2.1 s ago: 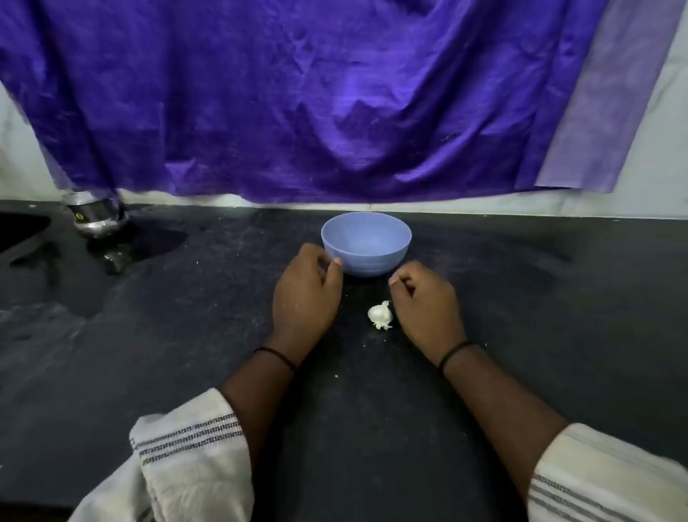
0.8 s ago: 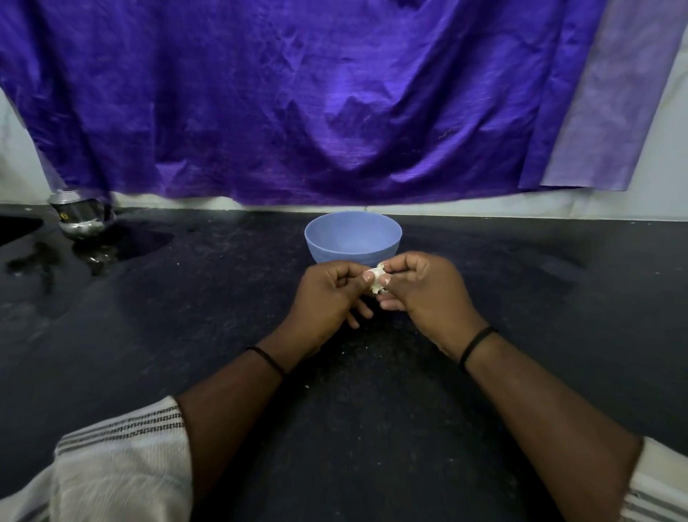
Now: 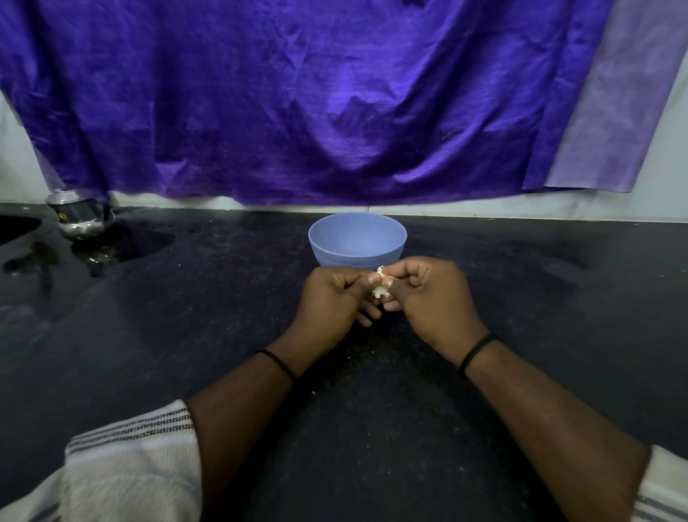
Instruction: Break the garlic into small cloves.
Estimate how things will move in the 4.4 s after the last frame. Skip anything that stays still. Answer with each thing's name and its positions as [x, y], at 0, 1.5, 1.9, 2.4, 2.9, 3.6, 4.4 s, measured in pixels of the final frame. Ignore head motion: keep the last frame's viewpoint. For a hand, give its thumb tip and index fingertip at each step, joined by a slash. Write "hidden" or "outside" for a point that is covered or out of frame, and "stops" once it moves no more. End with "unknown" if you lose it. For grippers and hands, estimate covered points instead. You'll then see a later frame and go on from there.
white garlic bulb: [381, 283] [382, 280] [388, 287] [394, 267] [388, 266] [384, 279] [381, 280]
left hand: [370, 276]/[382, 286] [372, 264]/[380, 296] [378, 265]/[381, 294] [386, 275]/[391, 256] [382, 271]/[382, 252] [385, 287]/[387, 285] [386, 290]/[385, 278]
right hand: [383, 278]/[377, 275] [392, 260]/[387, 280] [391, 265]/[380, 276] [404, 255]/[384, 255] [394, 265]/[383, 257] [385, 282]/[373, 268] [383, 287]/[366, 271]

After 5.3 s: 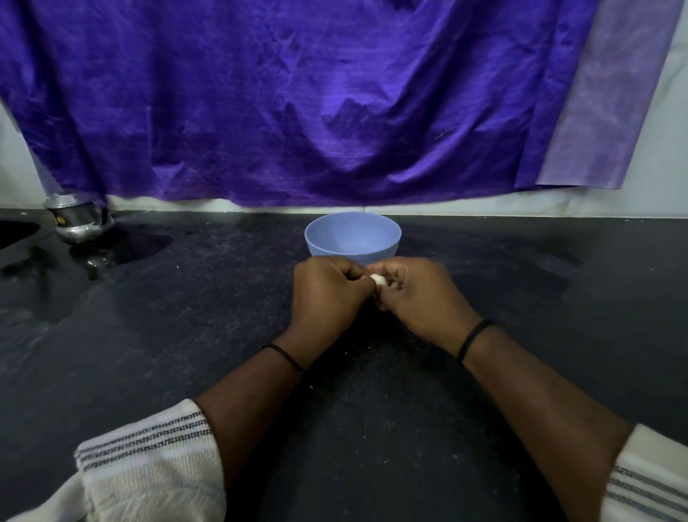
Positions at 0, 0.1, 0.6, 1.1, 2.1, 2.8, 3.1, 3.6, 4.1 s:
white garlic bulb: [378, 281] [377, 279] [378, 282] [396, 283] [382, 275] [392, 285] [392, 278] [386, 281] [376, 276]
left hand: [372, 279]/[373, 279] [366, 279]/[371, 280] [359, 276]/[363, 280] [366, 290]/[367, 300] [378, 279]/[388, 275] [392, 289]/[393, 268] [380, 281]/[389, 263] [381, 281]/[384, 278] [368, 272]/[381, 264]
right hand: [377, 287]/[360, 270] [374, 284]/[360, 268] [382, 281]/[370, 269] [409, 277]/[384, 273] [383, 277]/[378, 267] [393, 258]/[384, 270] [398, 255]/[387, 264] [392, 258]/[381, 269] [380, 275]/[382, 271]

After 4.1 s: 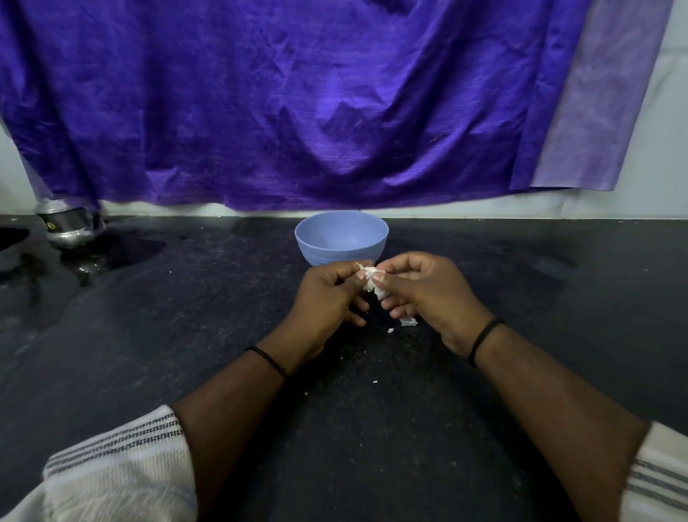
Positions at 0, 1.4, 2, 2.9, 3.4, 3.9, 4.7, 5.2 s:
left hand: [364, 275]/[377, 267] [360, 266]/[368, 270] [359, 273]/[367, 272] [361, 271]/[366, 272] [366, 279]/[371, 284] [361, 276]/[371, 282] [360, 266]/[361, 292] [360, 252]/[374, 298]
right hand: [376, 278]/[378, 274] [381, 268]/[374, 271] [377, 278]/[377, 278] [369, 277]/[373, 273] [370, 288]/[368, 281] [366, 286]/[361, 278] [368, 276]/[360, 289] [375, 246]/[362, 283]

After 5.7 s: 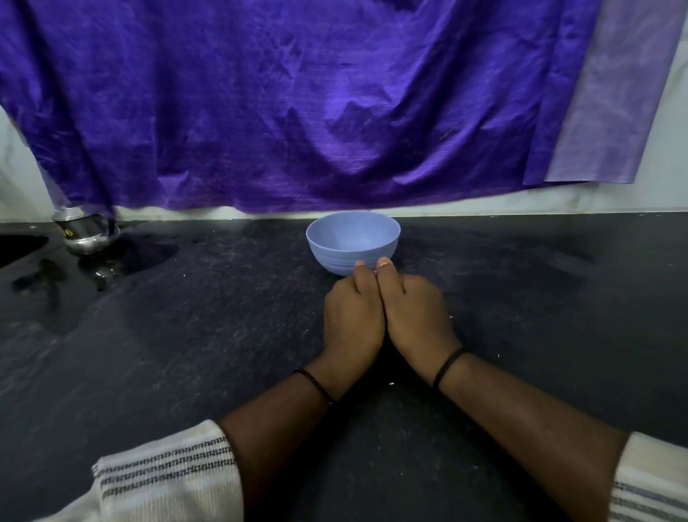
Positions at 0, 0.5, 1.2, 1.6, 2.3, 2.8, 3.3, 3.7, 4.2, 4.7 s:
white garlic bulb: [382, 276] [380, 284] [373, 284] [364, 289] [387, 270] [391, 264] [396, 261] [390, 279] [390, 282] [397, 270]
left hand: [360, 256]/[390, 296] [364, 272]/[385, 289] [362, 253]/[366, 292] [361, 256]/[353, 296] [374, 251]/[391, 283] [395, 256]/[405, 283] [380, 251]/[400, 283] [393, 302]/[379, 306] [394, 265]/[379, 293] [388, 267]/[392, 290]
right hand: [381, 255]/[367, 301] [385, 261]/[376, 300] [382, 289]/[372, 290] [392, 302]/[380, 294] [387, 268]/[389, 272] [400, 248]/[390, 273] [409, 241]/[386, 261] [393, 261]/[397, 280] [391, 263]/[385, 281] [399, 250]/[390, 262]

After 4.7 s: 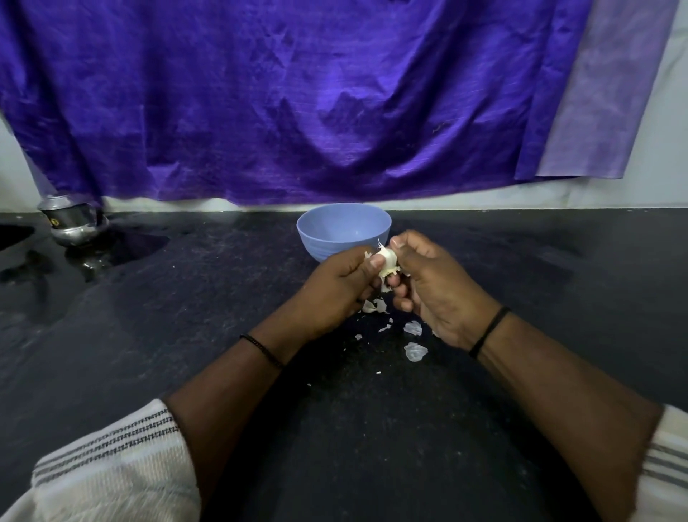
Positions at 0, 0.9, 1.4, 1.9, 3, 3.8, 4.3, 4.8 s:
white garlic bulb: [386, 260] [384, 263] [386, 264] [382, 271] hidden [374, 252] [379, 252] [379, 256]
left hand: [377, 257]/[381, 281] [381, 254]/[379, 281] [373, 293]/[371, 288] [375, 247]/[358, 284] [352, 240]/[381, 271] [361, 241]/[369, 259] [371, 250]/[377, 267] [374, 242]/[377, 269]
right hand: [388, 240]/[379, 252] [396, 239]/[383, 264] [382, 253]/[383, 257] [370, 284]/[376, 267] [373, 246]/[369, 258] [383, 244]/[369, 236] [373, 248]/[379, 260] [385, 228]/[352, 263]

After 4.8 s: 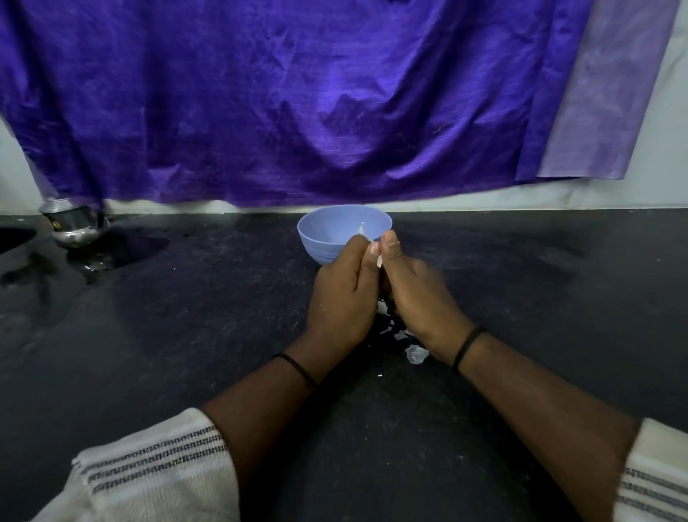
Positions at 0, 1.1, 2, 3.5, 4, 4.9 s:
white garlic bulb: [380, 258] [383, 264] hidden [374, 275] [375, 283] [373, 268]
left hand: [375, 244]/[378, 271] [385, 283]/[376, 292] [348, 227]/[375, 255] [369, 248]/[370, 282] [372, 264]/[370, 291] [367, 248]/[366, 277]
right hand: [386, 231]/[353, 265] [381, 249]/[393, 293] [364, 231]/[338, 268] [374, 277]/[385, 293] [371, 275]/[377, 286] [373, 253]/[373, 275]

